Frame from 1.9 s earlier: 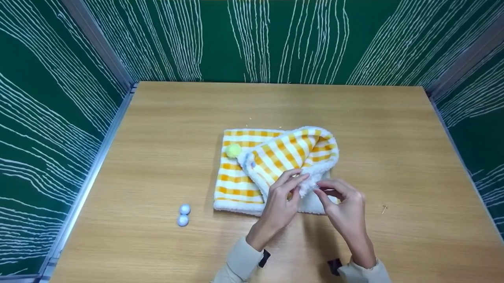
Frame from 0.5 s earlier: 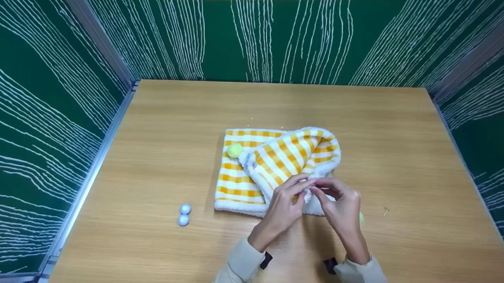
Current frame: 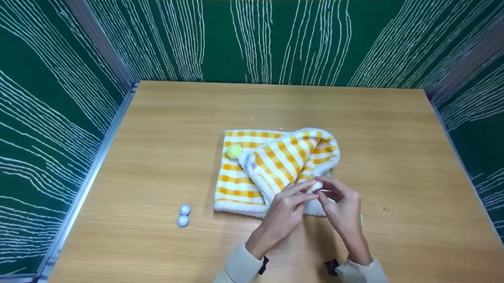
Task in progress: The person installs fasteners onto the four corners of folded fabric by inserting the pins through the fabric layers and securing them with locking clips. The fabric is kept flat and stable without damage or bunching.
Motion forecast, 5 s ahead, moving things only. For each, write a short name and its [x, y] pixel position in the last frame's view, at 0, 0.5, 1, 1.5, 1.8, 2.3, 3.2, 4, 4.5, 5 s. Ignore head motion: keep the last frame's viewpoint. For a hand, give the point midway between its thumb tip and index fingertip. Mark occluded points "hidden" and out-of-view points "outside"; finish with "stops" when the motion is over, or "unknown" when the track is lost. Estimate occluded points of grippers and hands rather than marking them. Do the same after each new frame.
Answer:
round pale blue locking clip: [183, 221] [183, 221] [183, 221] [183, 221] [183, 221] [183, 221] [182, 223] [190, 209] [209, 202] [236, 196]
left hand: [321, 194] [309, 200] [278, 195] [245, 194] [230, 197] [202, 210] [194, 219] [204, 205] [224, 199] [250, 193]
right hand: [326, 183] [327, 185] [327, 187] [326, 189] [327, 190] [328, 190] stops

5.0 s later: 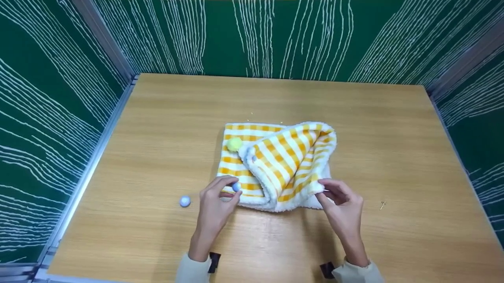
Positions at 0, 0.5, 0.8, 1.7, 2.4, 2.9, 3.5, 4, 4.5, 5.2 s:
round pale blue locking clip: [236, 186] [249, 181] [259, 179] [288, 178] [295, 180] [299, 182] [301, 184] [299, 178] hidden hidden
thin fastener pin with round head: [325, 190] [325, 190] [324, 189] [321, 188] [317, 188] [316, 188] [310, 185] [304, 182] [271, 162] [260, 163]
left hand: [250, 184] [264, 180] [273, 178] [302, 178] [309, 180] [313, 182] [316, 183] [313, 177] [280, 156] [265, 156]
right hand: [328, 185] [327, 185] [327, 184] [325, 182] [321, 182] [321, 183] [321, 184] [319, 183] [327, 186] [339, 188]

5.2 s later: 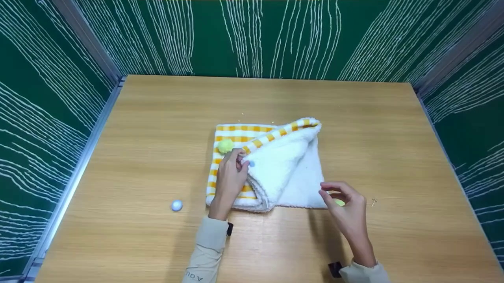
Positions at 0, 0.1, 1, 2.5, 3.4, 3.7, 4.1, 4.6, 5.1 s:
thin fastener pin with round head: [374, 202] [374, 202] hidden [370, 205] [367, 206] [367, 206] [364, 204] [361, 201] [349, 190]
left hand: [257, 157] [258, 157] [306, 179] [338, 214] [337, 214] [339, 209] [335, 200] [330, 190] [320, 179]
right hand: [331, 187] [333, 187] [362, 191] [382, 202] [382, 204] [380, 204] [379, 202] [373, 200] [360, 189]

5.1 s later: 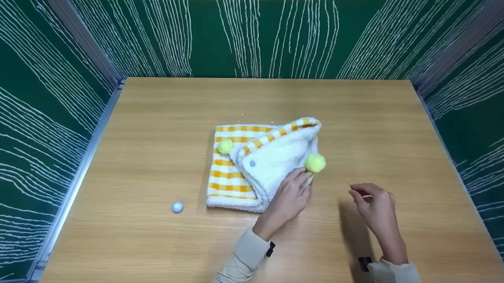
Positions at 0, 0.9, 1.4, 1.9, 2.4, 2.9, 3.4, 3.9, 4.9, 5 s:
thin fastener pin with round head: [350, 189] [309, 176] [303, 174] hidden hidden hidden hidden hidden hidden hidden
left hand: [321, 178] [308, 169] [310, 171] [314, 174] [317, 178] [318, 182] [301, 186] [258, 183] [214, 194] [208, 195]
right hand: [360, 188] [321, 174] [314, 172] [315, 170] [318, 171] [321, 170] [322, 169] [324, 170] stops

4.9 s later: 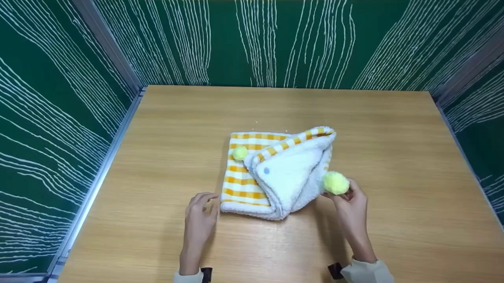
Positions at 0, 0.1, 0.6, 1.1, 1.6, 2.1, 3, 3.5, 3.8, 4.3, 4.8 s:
round pale blue locking clip: hidden hidden [192, 210] [193, 212] [196, 203] [210, 193] [258, 183] [269, 180] [278, 179] [289, 176] [296, 176]
left hand: [228, 200] [222, 201] [206, 207] [205, 209] [209, 201] [225, 190] [271, 182] [283, 180] [291, 179] [302, 177] [309, 177]
right hand: [341, 182] [340, 182] [340, 182] [339, 180] [340, 180] [338, 181] [336, 184] [337, 185] [336, 186] [334, 187] [331, 186]

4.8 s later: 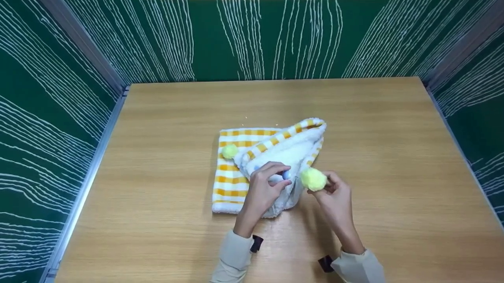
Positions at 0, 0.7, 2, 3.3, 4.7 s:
left hand: [301, 173] [305, 174] [310, 176] [264, 163] [319, 175]
right hand: [323, 181] [320, 180] [321, 178] [276, 168] [324, 174]

